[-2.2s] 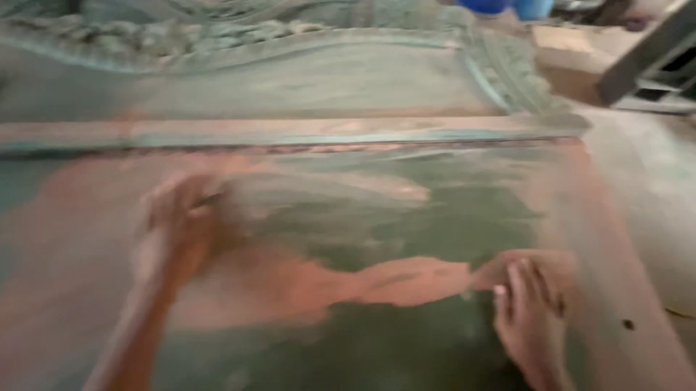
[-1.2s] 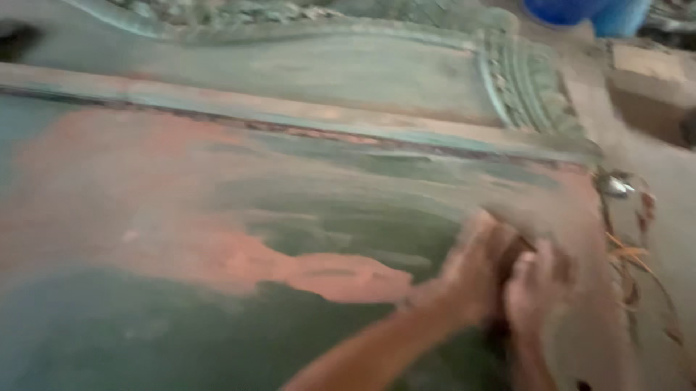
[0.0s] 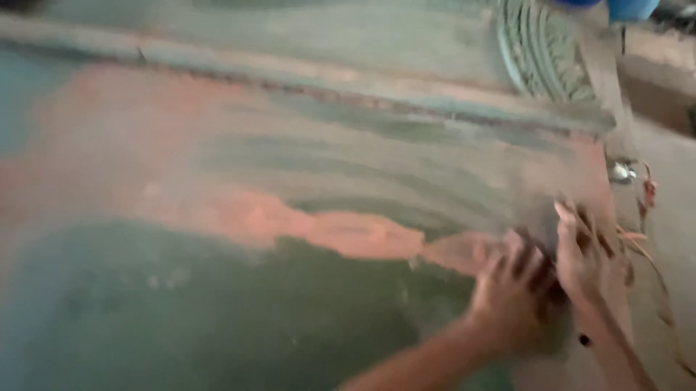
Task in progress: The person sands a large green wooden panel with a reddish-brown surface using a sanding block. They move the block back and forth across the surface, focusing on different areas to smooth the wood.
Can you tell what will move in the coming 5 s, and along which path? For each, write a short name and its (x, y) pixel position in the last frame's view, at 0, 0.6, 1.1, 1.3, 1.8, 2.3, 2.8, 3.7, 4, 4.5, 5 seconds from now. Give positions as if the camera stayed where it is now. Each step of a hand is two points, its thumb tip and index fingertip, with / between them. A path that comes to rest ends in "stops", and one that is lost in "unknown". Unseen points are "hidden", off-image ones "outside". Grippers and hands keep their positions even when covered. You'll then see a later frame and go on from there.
small reddish-brown sandpaper pad: (576, 234) (578, 225) (576, 227) (575, 230) (568, 242) (542, 295) (397, 258) (455, 267) (337, 262) (377, 263) (478, 291)
small reddish-brown sandpaper pad: (524, 252) (470, 243) (301, 219) (339, 208) (365, 258) (401, 256) hidden hidden hidden hidden hidden
left hand: (442, 249)/(443, 216) (483, 284)/(478, 237) (343, 233)/(306, 207) (368, 224)/(346, 195) (360, 291)/(375, 252) (398, 305)/(423, 265) (319, 269)/(331, 218) (290, 260)/(304, 216) (293, 260)/(310, 216) (295, 267)/(313, 219) (299, 274)/(315, 226)
right hand: (574, 221)/(567, 207) (551, 218)/(555, 200) (545, 221)/(554, 203) (545, 224)/(554, 205) (532, 233)/(551, 215) (509, 293)/(532, 270) (379, 285)/(393, 248) (424, 262)/(438, 239) (320, 276)/(332, 245) (342, 275)/(364, 244) (428, 280)/(450, 257)

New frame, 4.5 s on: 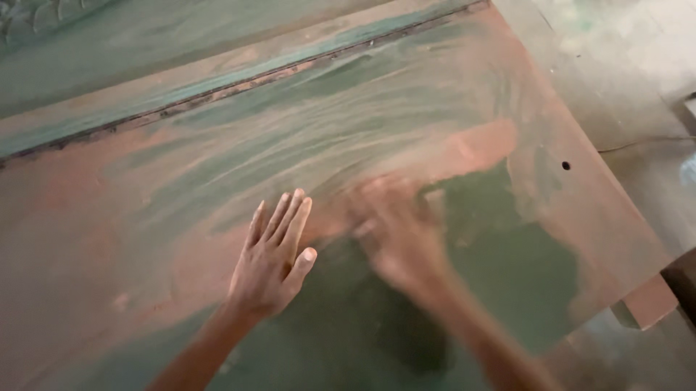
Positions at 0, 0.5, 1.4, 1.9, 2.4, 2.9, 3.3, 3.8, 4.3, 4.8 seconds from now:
small reddish-brown sandpaper pad: (383, 204) (474, 179) (530, 148) (519, 145) (479, 157) (456, 178) (474, 178) (430, 179) (337, 222) (220, 253)
left hand: (316, 249)/(306, 198) (322, 252)/(310, 203) (422, 224)/(406, 177) (428, 220)/(404, 170) (432, 220)/(410, 169) (431, 217)/(409, 171) (430, 215)/(408, 169) (418, 207)/(391, 166) (316, 300)/(284, 262) (201, 307)/(168, 272)
right hand: (359, 232)/(362, 195) (429, 194)/(436, 165) (477, 152)/(480, 139) (486, 142)/(495, 118) (450, 176)/(460, 144) (445, 205)/(457, 171) (456, 201)/(469, 167) (422, 215)/(428, 176) (353, 242)/(355, 208) (238, 279)/(227, 238)

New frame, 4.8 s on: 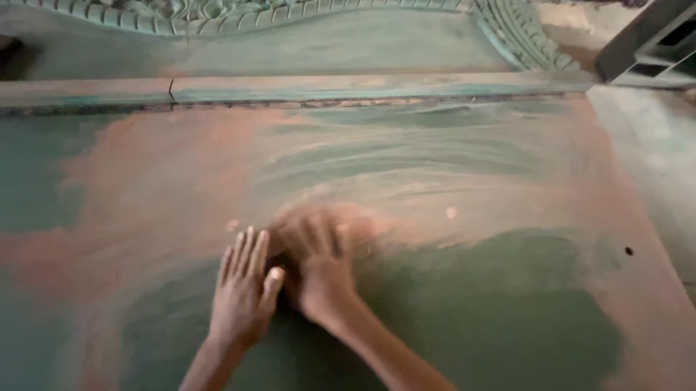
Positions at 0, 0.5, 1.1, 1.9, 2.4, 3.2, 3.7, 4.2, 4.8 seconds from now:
small reddish-brown sandpaper pad: (304, 234) (356, 225) (356, 214) (308, 227) (302, 240) (319, 242) (352, 238) (468, 227) (441, 224)
left hand: (279, 273)/(261, 236) (275, 262)/(251, 228) (254, 261)/(231, 226) (168, 275)/(149, 222) (166, 272)/(156, 222) (176, 276)/(165, 228) (182, 276)/(169, 229) (178, 276)/(170, 230) (29, 352)/(25, 304)
right hand: (311, 260)/(314, 223) (328, 240)/(353, 205) (337, 222)/(340, 196) (286, 241)/(298, 218) (274, 259)/(285, 226) (293, 255)/(309, 237) (327, 248)/(344, 220) (420, 209)/(439, 189) (397, 216)/(424, 195)

